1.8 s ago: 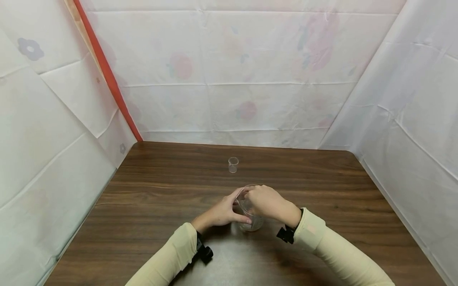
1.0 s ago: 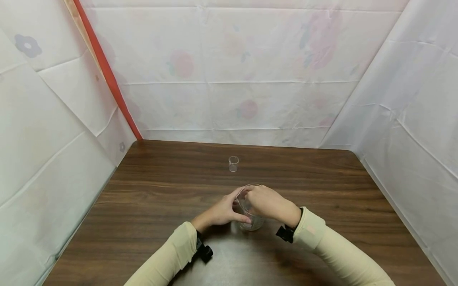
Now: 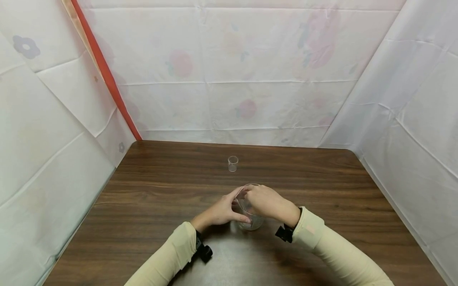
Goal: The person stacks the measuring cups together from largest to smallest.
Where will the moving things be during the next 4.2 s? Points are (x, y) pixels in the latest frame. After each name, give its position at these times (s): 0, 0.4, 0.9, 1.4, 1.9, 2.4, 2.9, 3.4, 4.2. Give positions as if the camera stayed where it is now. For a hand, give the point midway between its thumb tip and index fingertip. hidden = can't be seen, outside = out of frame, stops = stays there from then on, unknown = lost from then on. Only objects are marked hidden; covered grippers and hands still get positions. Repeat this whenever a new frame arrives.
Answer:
right hand: (241, 208) (240, 208) (241, 209) (239, 208) (240, 208) (241, 206) (244, 194) (243, 184) (244, 178)

